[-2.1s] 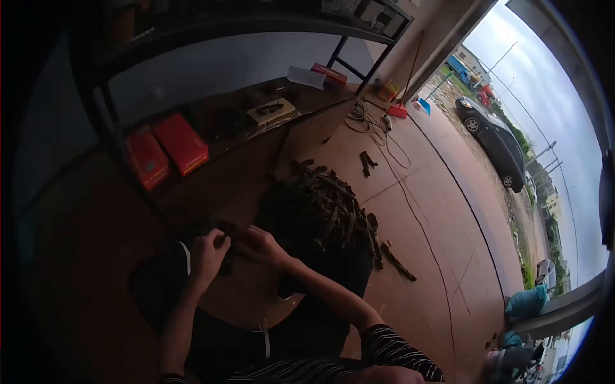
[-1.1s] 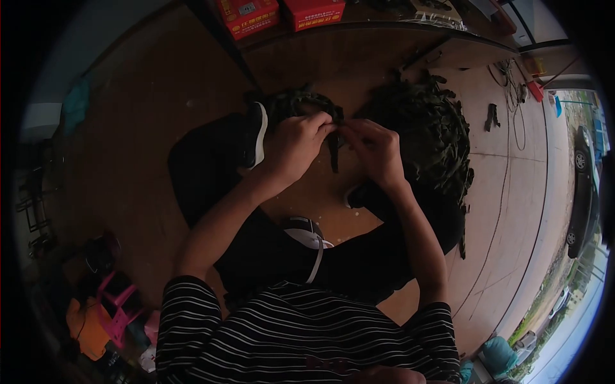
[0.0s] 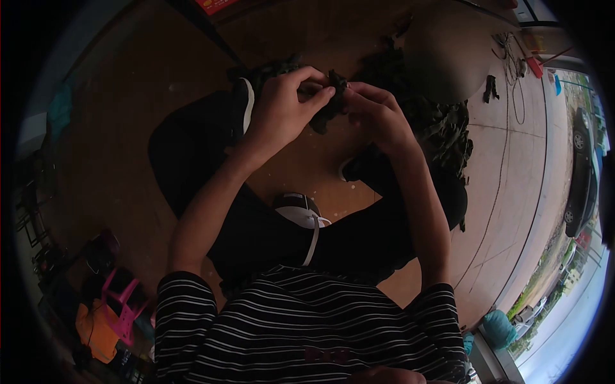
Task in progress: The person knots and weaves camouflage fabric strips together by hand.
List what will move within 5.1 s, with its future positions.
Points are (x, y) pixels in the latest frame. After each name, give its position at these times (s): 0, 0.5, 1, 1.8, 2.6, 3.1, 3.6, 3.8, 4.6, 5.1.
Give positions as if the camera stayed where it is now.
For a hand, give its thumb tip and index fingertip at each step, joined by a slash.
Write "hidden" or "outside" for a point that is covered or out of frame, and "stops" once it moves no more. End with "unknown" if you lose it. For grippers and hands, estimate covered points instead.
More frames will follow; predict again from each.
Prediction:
knotted camouflage fabric strip bundle: (312, 86) (296, 77) (300, 77) (292, 73) (308, 77) (308, 78) (308, 75) (311, 74) (301, 75) (301, 73)
left hand: (332, 91)/(327, 87) (328, 93)/(324, 88) (334, 97)/(327, 87) (328, 89)/(328, 82) (335, 88)/(332, 83) (337, 88)/(327, 101) (331, 81)/(325, 99) (334, 83)/(326, 99) (331, 78)/(328, 76) (340, 80)/(334, 80)
right hand: (348, 92)/(337, 90) (346, 92)/(350, 87) (346, 96)/(342, 93) (347, 89)/(348, 84) (349, 88)/(345, 92) (362, 89)/(357, 94) (362, 92)/(363, 85) (357, 92)/(359, 88) (353, 85)/(345, 87) (355, 85)/(345, 88)

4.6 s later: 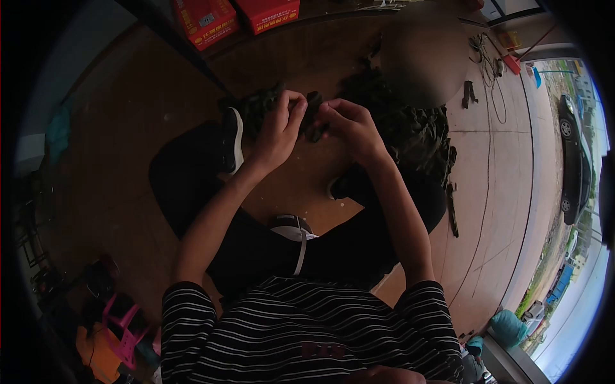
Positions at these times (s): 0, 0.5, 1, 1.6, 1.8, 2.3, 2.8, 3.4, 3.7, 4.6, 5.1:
knotted camouflage fabric strip bundle: (279, 104) (279, 102) (280, 104) (291, 97) (304, 103) (300, 110) (283, 131) (289, 136) (297, 139) (298, 148) (291, 150)
left hand: (304, 104)/(302, 103) (310, 105)/(307, 105) (309, 114)/(303, 112) (308, 109)/(305, 105) (306, 112)/(305, 105) (302, 124)/(300, 114) (276, 119)/(278, 118) (280, 126)/(277, 124) (286, 127)/(282, 127) (289, 133)/(284, 130) (286, 132)/(277, 126)
right hand: (323, 108)/(317, 111) (324, 109)/(317, 111) (320, 113)/(318, 115) (319, 113)/(323, 105) (315, 112)/(318, 107) (310, 116)/(311, 115) (296, 121)/(298, 118) (292, 132)/(291, 126) (299, 132)/(295, 130) (302, 139)/(306, 136) (296, 136)/(300, 133)

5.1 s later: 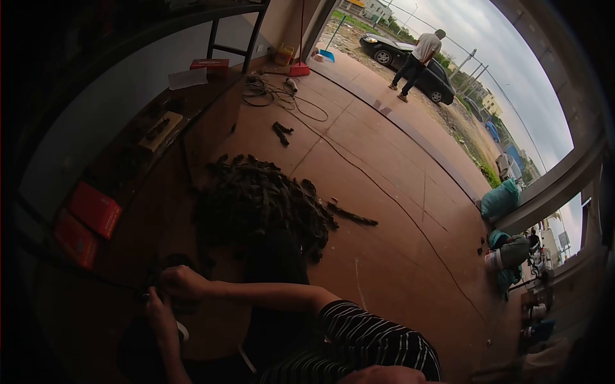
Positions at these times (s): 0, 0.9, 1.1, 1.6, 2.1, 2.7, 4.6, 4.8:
knotted camouflage fabric strip bundle: (173, 298) (148, 282) (150, 280) (156, 281) (184, 292) (188, 295) hidden (177, 284)
left hand: (162, 290)/(158, 290) (158, 289)/(155, 289) (159, 288)/(154, 286) (163, 287)/(161, 289) (159, 283)/(160, 284) (150, 284)/(148, 279) (147, 270)/(141, 260) (143, 277)/(135, 270)
right hand: (165, 288)/(167, 284) (163, 283)/(163, 278) (164, 281)/(163, 276) (166, 280)/(167, 281) (167, 278)/(170, 275) (165, 283)/(168, 281) (170, 279)/(176, 275) (156, 277)/(159, 264)

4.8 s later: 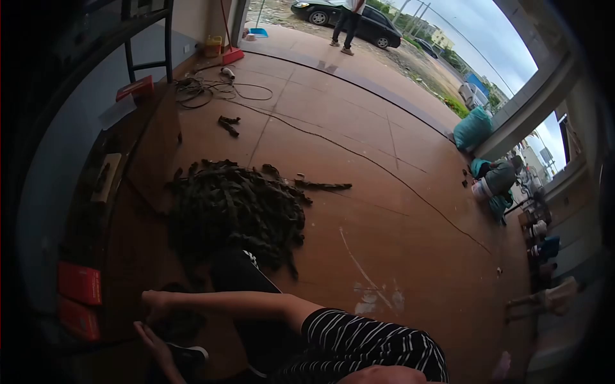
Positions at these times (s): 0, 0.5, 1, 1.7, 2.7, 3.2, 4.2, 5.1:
knotted camouflage fabric strip bundle: (173, 322) (161, 321) (151, 329) (153, 330) (151, 330) (148, 331) (153, 330) (170, 329)
left hand: (143, 327)/(134, 321) (138, 324)/(132, 322) (141, 327)/(144, 328) (140, 327)/(148, 331) (142, 329)/(148, 333) (140, 330)/(147, 336) (141, 326)/(145, 329) (155, 330)/(147, 326)
right hand: (150, 325)/(148, 310) (133, 315)/(132, 307) (139, 320)/(140, 316) (143, 323)/(144, 318) (138, 321)/(144, 322) (136, 317)/(131, 314) (141, 320)/(140, 315) (146, 322)/(147, 318)

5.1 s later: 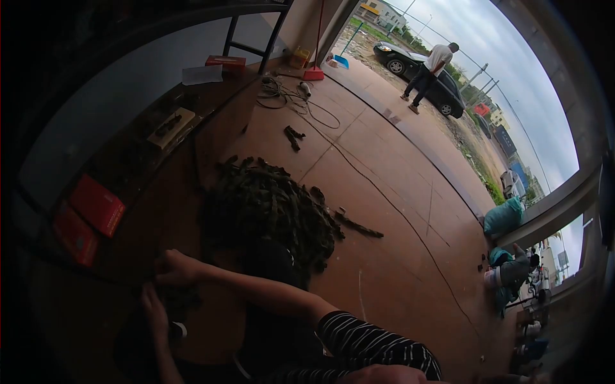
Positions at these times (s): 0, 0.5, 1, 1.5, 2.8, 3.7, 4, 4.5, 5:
knotted camouflage fabric strip bundle: (175, 296) (173, 295) (171, 294) (171, 275) (173, 287) (170, 283) (169, 283) (169, 282) (167, 278)
left hand: (156, 289)/(147, 281) (147, 287)/(146, 284) (149, 291)/(151, 289) (164, 306)/(160, 301) (166, 320)/(170, 315) (176, 317)/(182, 319) (175, 316)/(164, 313) (173, 319)/(174, 319) (172, 313)/(171, 313)
right hand: (159, 278)/(160, 275) (157, 276)/(160, 275) (159, 277)/(170, 285) (169, 303)/(179, 311) (178, 299)/(173, 294) (188, 315)/(181, 312) (187, 315)/(180, 310) (186, 316)/(181, 314) (186, 308)/(174, 307)

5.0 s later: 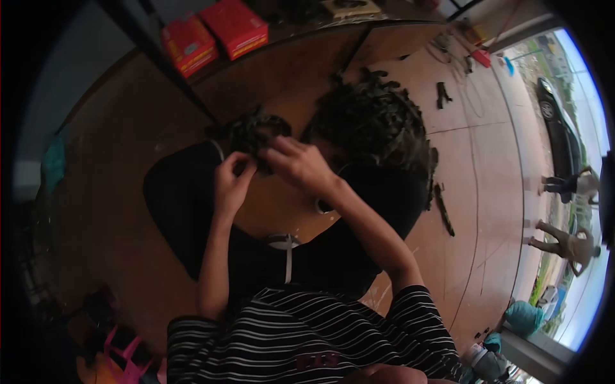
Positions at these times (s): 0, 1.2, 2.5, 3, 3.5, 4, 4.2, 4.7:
camouflage fabric strip: hidden hidden (294, 134) (287, 137) (283, 142) (281, 142) (280, 144) (289, 142)
left hand: (254, 161)/(252, 161) (268, 191)/(262, 181) (291, 148)/(288, 135) (289, 148)/(286, 141) (278, 146)/(281, 150) (279, 151)/(277, 155) (281, 151)/(277, 155) (285, 150)/(275, 148)
right hand: (277, 164)/(267, 154) (274, 183)/(270, 181) (312, 127)/(306, 119) (305, 141)/(300, 134) (296, 140)/(290, 132) (293, 138)/(287, 130) (292, 146)/(287, 141) (297, 136)/(294, 132)

